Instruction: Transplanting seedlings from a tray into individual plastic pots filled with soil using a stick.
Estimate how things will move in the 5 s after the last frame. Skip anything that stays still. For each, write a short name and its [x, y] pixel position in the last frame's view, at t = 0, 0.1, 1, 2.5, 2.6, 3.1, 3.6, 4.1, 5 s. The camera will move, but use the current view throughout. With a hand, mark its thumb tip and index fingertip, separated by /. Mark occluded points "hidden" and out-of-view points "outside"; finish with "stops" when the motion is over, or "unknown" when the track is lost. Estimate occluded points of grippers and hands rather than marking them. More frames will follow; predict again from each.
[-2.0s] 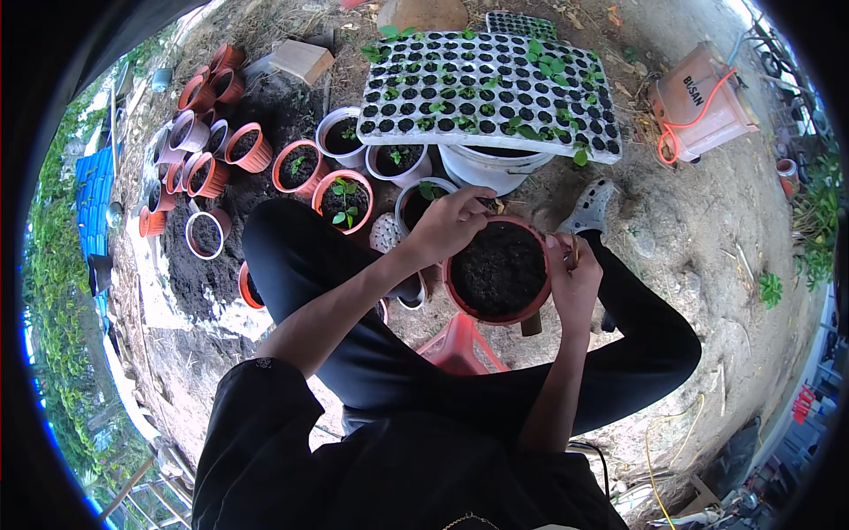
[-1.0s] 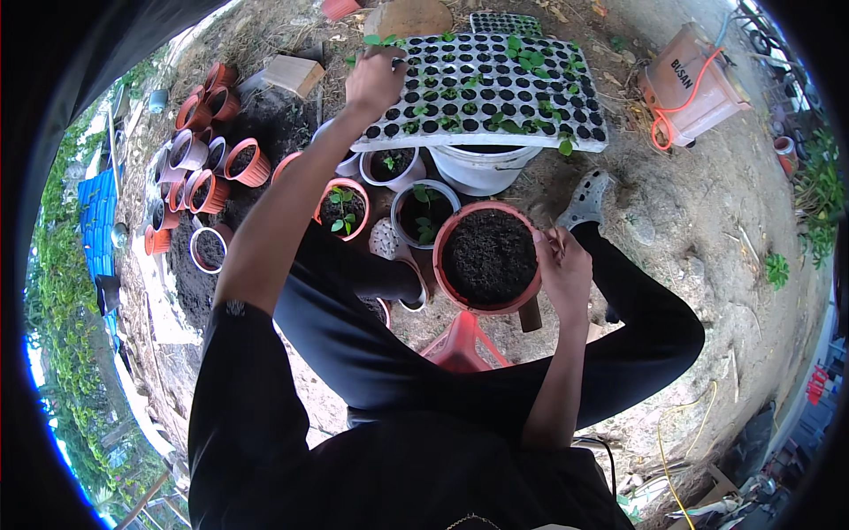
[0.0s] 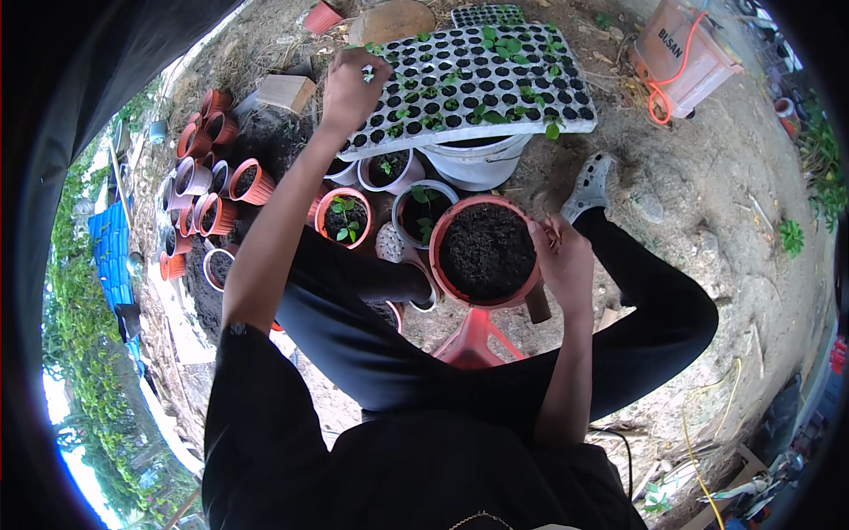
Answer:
wooden stick: [553, 233] [552, 231] [551, 233] [552, 234] [553, 235] [628, 283] [501, 326] [496, 323] [499, 315]
small green seedling: [369, 72] [406, 101] [491, 247] [483, 254] stops
left hand: [386, 70]/[381, 65] [411, 106]/[408, 97] [478, 252]/[477, 242] [461, 218]/[459, 204] [459, 215]/[457, 201] [455, 208]/[454, 194] [463, 212]/[458, 199] stops
right hand: [535, 225]/[544, 236] [537, 224]/[548, 230] [535, 225]/[543, 233] [539, 226]/[545, 230] [542, 224]/[548, 228] [667, 336]/[651, 277] [477, 352]/[495, 315] [468, 350]/[489, 313] [466, 329]/[489, 300]

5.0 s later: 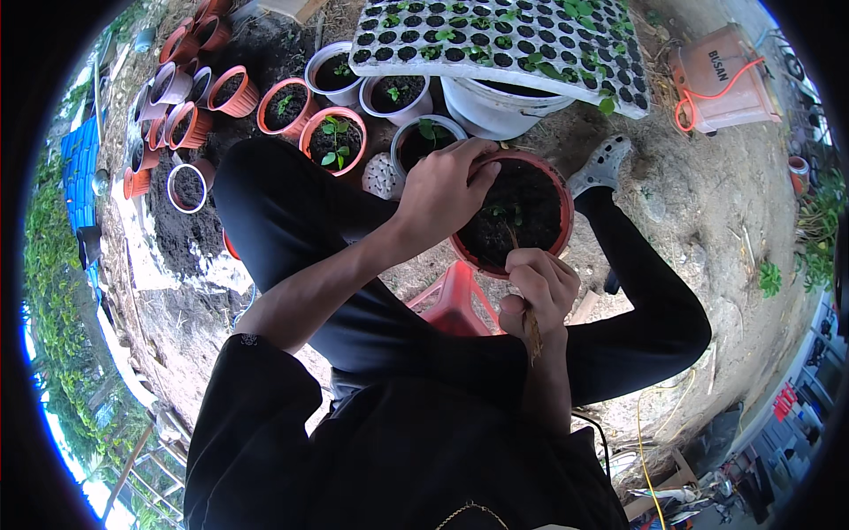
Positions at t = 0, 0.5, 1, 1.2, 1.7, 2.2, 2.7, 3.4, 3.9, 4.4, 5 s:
wooden stick: [525, 294] [528, 283] [535, 275] [536, 271] [559, 293] [565, 283] [573, 293] [549, 285] [574, 254] [564, 254] [565, 272]
right hand: [489, 305]/[513, 272] [493, 287]/[516, 265] [504, 269]/[520, 258] [509, 263]/[523, 256] [553, 306]/[550, 269] [559, 287]/[551, 258] [577, 306]/[566, 269] [551, 296]/[544, 266] [603, 259]/[585, 243] [584, 249]/[571, 238] [573, 266]/[563, 258]

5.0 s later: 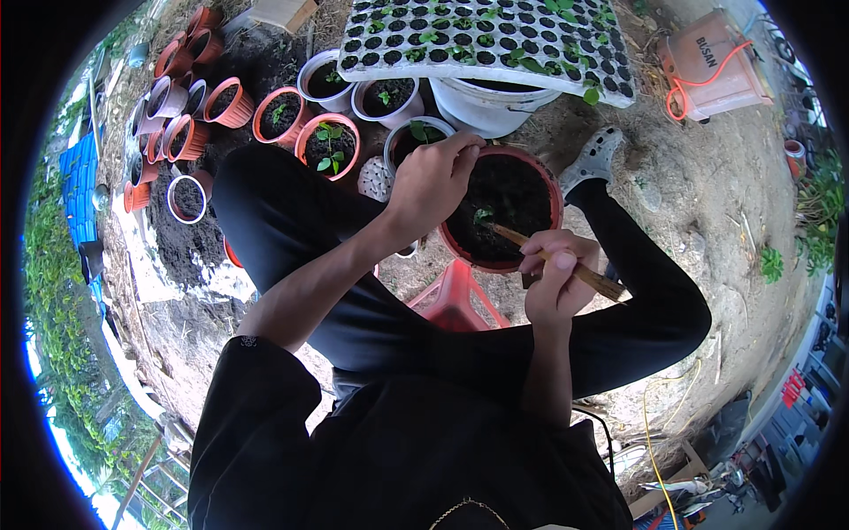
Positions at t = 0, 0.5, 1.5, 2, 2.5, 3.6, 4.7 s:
wooden stick: [554, 260] [575, 264] [560, 271] [556, 272] [564, 270] [560, 274] [545, 265]
right hand: [561, 253]/[552, 246] [588, 269]/[579, 247] [569, 269]/[562, 249] [554, 262]/[553, 245] [572, 268]/[568, 248] [568, 266]/[556, 250] [548, 250]/[537, 251]

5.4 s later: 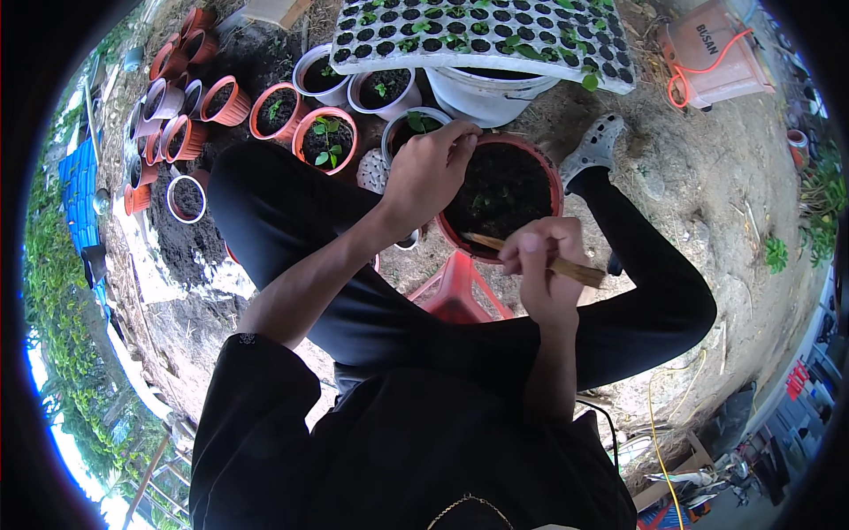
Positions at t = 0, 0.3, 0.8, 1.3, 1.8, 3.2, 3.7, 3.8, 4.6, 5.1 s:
wooden stick: [535, 257] [547, 260] [620, 265] [634, 263] [646, 244] hidden [605, 198] [588, 209] [527, 203] [509, 207]
small green seedling: hidden hidden hidden hidden hidden [592, 32] [521, 179] [505, 201] [475, 208] [478, 203]
left hand: [474, 140]/[475, 134] [476, 140]/[476, 134] [473, 138]/[475, 133] [473, 139]/[475, 133] [472, 139]/[473, 134] [499, 139]/[493, 140] [494, 136]/[489, 134] stops
right hand: [523, 235]/[532, 235] [543, 231]/[546, 235] [619, 234]/[613, 235] [659, 251]/[639, 244] [699, 246]/[664, 237] [602, 48]/[609, 41] [572, 177]/[578, 174] [554, 198]/[560, 195] [521, 212]/[526, 204] [515, 220]/[516, 202]

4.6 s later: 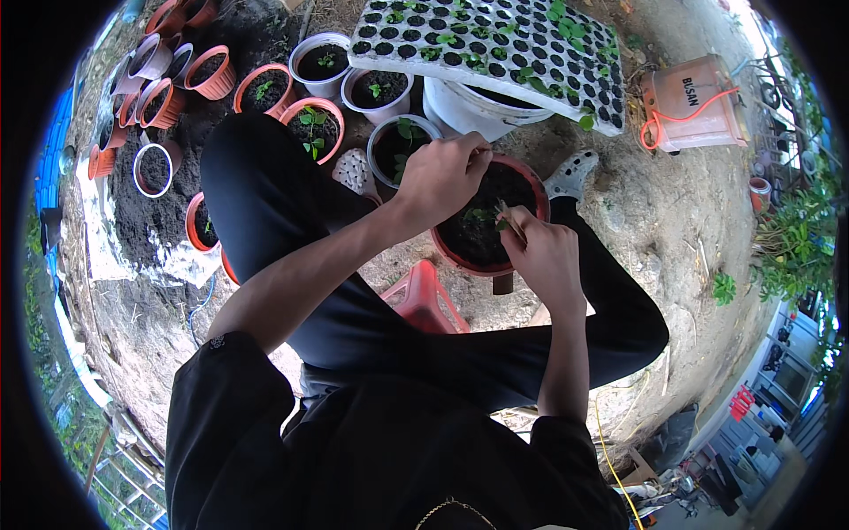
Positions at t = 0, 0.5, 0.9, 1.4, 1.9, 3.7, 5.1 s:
red-orange plastic pot of soil: [490, 215] [489, 216] [490, 216] [491, 215] [491, 214] [507, 210] [212, 289]
wooden stick: [512, 223] [493, 225] [508, 219] [497, 215] [491, 213] [630, 225] [621, 197]
small green seedling: [501, 224] [498, 220] [498, 224] [484, 224] [209, 292] stops
left hand: [487, 156]/[480, 153] [487, 157]/[481, 153] [485, 157]/[480, 153] [485, 156]/[481, 149] [481, 152]/[477, 150] [455, 215]/[448, 212] [235, 295]/[234, 293]
right hand: [505, 230]/[511, 224] [497, 237]/[501, 221] [503, 237]/[509, 221] [500, 230]/[506, 223] [497, 230]/[503, 222] [621, 193]/[620, 191] [618, 163]/[613, 166]

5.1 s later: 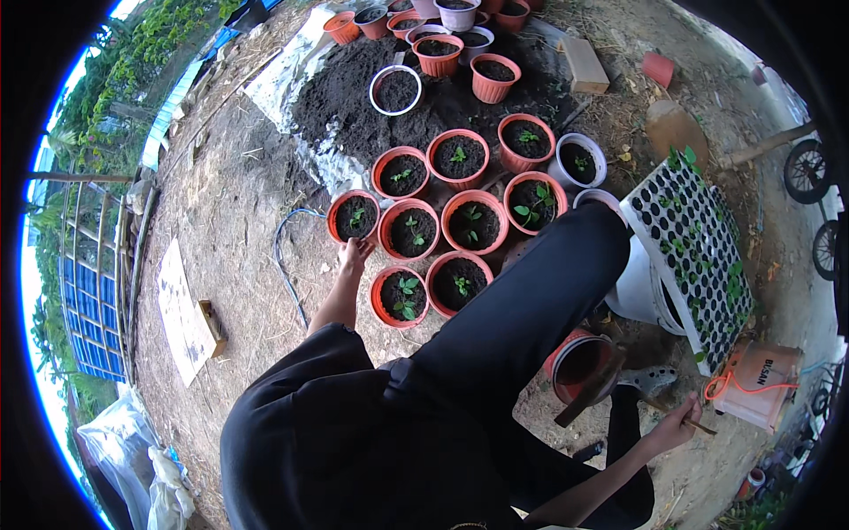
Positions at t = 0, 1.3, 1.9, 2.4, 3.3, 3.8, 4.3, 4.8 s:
wooden stick: [681, 416] [696, 504] [710, 430] [708, 438] [701, 431] [673, 410] [598, 392] [604, 384]
lavender plastic pot of soil: [395, 90] [377, 76] [454, 67] [693, 234] [637, 351] [641, 352] [646, 352] [654, 346]
left hand: [353, 238]/[353, 235] [381, 88]/[388, 90] [420, 51]/[423, 56] [682, 213]/[678, 209] [606, 322]/[594, 319] [613, 322]/[603, 319] [620, 324]/[614, 327] [621, 324]/[615, 327]
right hand: [696, 394]/[690, 394] [718, 502]/[718, 499] [726, 422]/[727, 417] [730, 421]/[727, 414] [705, 415]/[710, 409] [669, 401]/[667, 399] [588, 386]/[589, 394] [587, 381]/[582, 389]

